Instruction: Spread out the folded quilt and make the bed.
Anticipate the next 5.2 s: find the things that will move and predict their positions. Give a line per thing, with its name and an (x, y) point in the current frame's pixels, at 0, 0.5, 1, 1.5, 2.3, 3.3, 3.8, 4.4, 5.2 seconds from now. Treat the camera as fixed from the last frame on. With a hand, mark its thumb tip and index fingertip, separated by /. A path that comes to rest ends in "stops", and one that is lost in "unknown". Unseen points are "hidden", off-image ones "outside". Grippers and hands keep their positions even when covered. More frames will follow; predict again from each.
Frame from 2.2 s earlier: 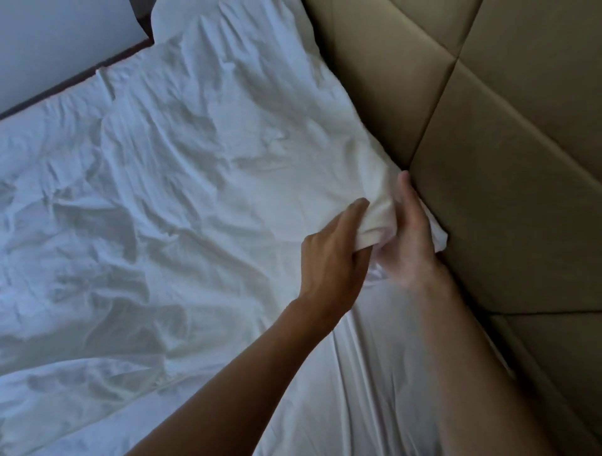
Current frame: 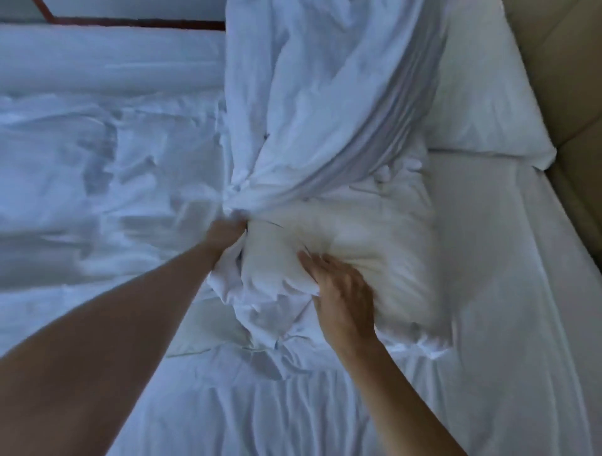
white quilt: (254, 188) (198, 202) (197, 218) (206, 218) (219, 217) (247, 202) (289, 208) (301, 174) (272, 201)
left hand: (245, 216)/(236, 219) (175, 246)/(183, 248) (189, 299)/(195, 282) (181, 301)/(186, 276) (267, 259)/(254, 203) (261, 260)/(262, 213) (274, 234)/(287, 177) (307, 146)/(296, 102) (260, 169)/(243, 143)
right hand: (314, 303)/(305, 258) (259, 307)/(234, 259) (257, 347)/(244, 297) (318, 336)/(318, 325) (341, 291)/(364, 219) (345, 233)/(340, 193) (341, 235)/(321, 175) (313, 132)/(329, 98) (297, 164)/(316, 143)

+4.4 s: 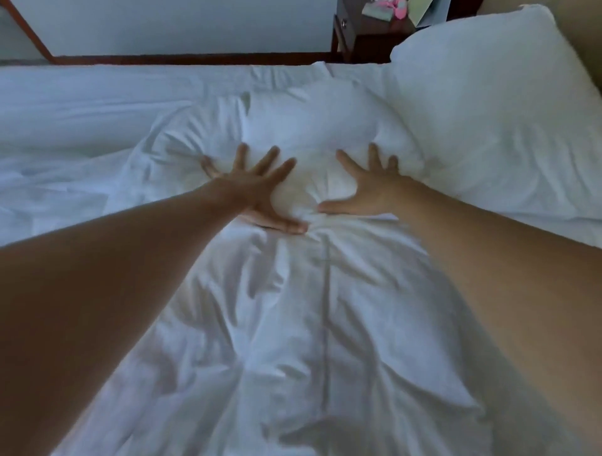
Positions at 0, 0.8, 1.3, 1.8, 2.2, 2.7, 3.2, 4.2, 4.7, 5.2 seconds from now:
white quilt: (301, 263) (259, 300) (142, 363) (36, 455) outside outside outside outside outside outside
left hand: (309, 229)/(293, 157) (240, 258)/(218, 215) outside/(121, 381) outside outside outside outside outside outside outside
right hand: (318, 204)/(341, 150) (295, 246)/(323, 212) (223, 419)/(292, 353) outside outside outside outside outside unknown

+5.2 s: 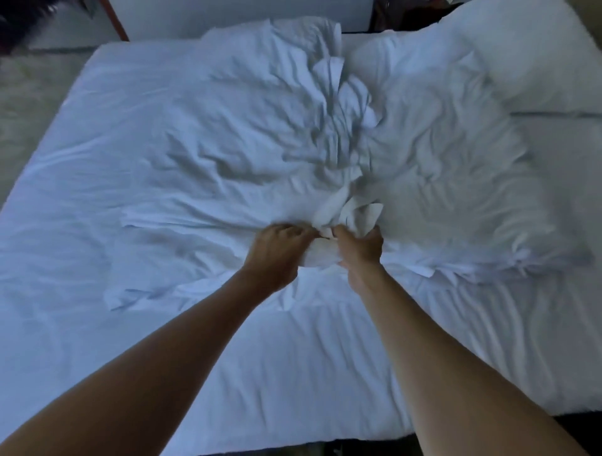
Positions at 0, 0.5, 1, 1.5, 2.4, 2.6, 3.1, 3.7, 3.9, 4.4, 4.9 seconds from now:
white quilt: (339, 165) (348, 168) (336, 172) (318, 169) (296, 132) (294, 135) (292, 133) (290, 149) (289, 150) (311, 162) (317, 164)
left hand: (288, 257)/(311, 235) (259, 291)/(273, 264) (256, 285)/(244, 263) (265, 226)/(258, 197) (247, 127)/(235, 97) (263, 121)/(257, 97) (269, 111)/(251, 75) (273, 123)/(257, 98) (271, 121)/(253, 102) (259, 171)/(250, 155) (248, 239)/(230, 210)
right hand: (333, 224)/(353, 216) (348, 240)/(375, 231) (340, 243)/(367, 223) (293, 219)/(309, 199) (261, 91)/(279, 56) (302, 108)/(306, 99) (270, 98)/(299, 75) (271, 120)/(296, 97) (274, 117)/(281, 89) (265, 166)/(279, 146) (282, 229)/(315, 204)

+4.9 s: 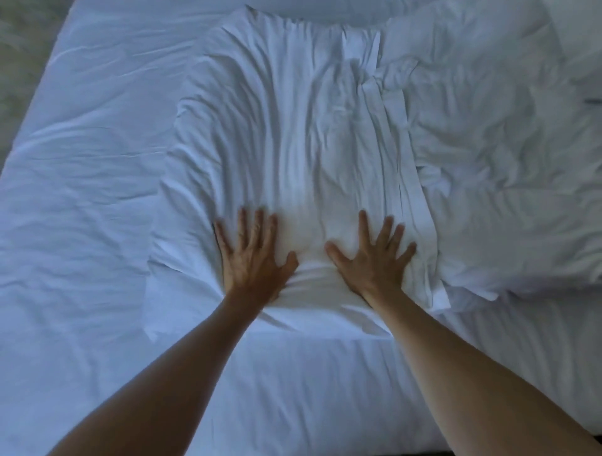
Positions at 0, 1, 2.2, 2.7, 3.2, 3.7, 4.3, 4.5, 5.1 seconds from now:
white quilt: (376, 169) (361, 174) outside (579, 128) (523, 163) (519, 159) (521, 253) (531, 249) (522, 268)
left hand: (292, 255)/(269, 218) (213, 235)/(170, 248) outside outside (563, 232)/(464, 200) (535, 203)/(461, 230) (571, 411)/(479, 427) (565, 404)/(485, 420) (568, 313)/(431, 285)
right hand: (329, 244)/(366, 213) (322, 255)/(359, 225) unknown

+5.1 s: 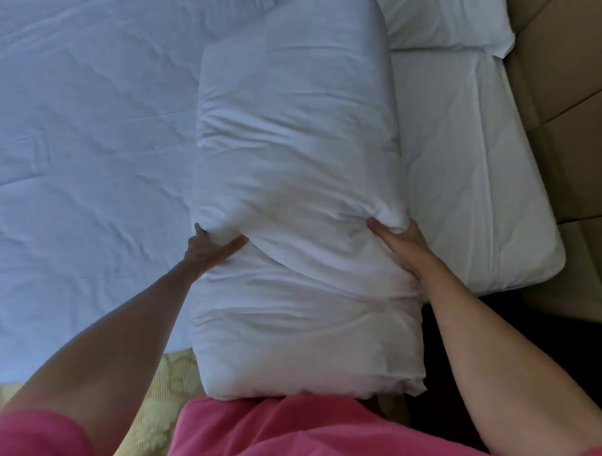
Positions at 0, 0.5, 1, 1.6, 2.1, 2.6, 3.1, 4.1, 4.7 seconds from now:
white quilt: (303, 207) (300, 222) (322, 204) (427, 201) (481, 176) (472, 180) stops
white pillow: (447, 23) (447, 23) (447, 23) (447, 23) (447, 23) (447, 23) (447, 23) (447, 23) outside
left hand: (246, 236)/(201, 227) (232, 231)/(220, 247) (224, 204)/(219, 242) (395, 156)/(396, 188) (547, 161)/(502, 169) (540, 137)/(542, 146) (549, 40)/(545, 52) (431, 25)/(408, 25) outside
right hand: (367, 216)/(394, 213) (354, 208)/(383, 225) (418, 210)/(425, 243) outside outside outside outside (484, 19)/(515, 11) (480, 27)/(503, 24)

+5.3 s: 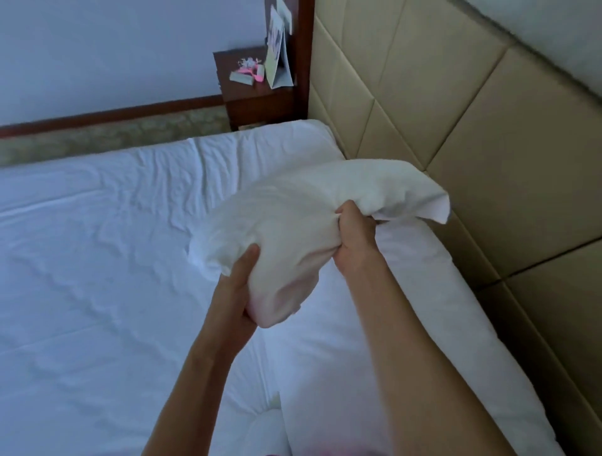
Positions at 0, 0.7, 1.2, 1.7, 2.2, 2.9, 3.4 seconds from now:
white pillow: (306, 221) outside outside outside outside outside outside
left hand: (259, 247)/(269, 239) outside outside (252, 396)/(265, 398) (536, 446)/(508, 413) (408, 433)/(378, 428) (501, 426)/(486, 356)
right hand: (335, 215)/(332, 206) outside outside outside outside outside outside

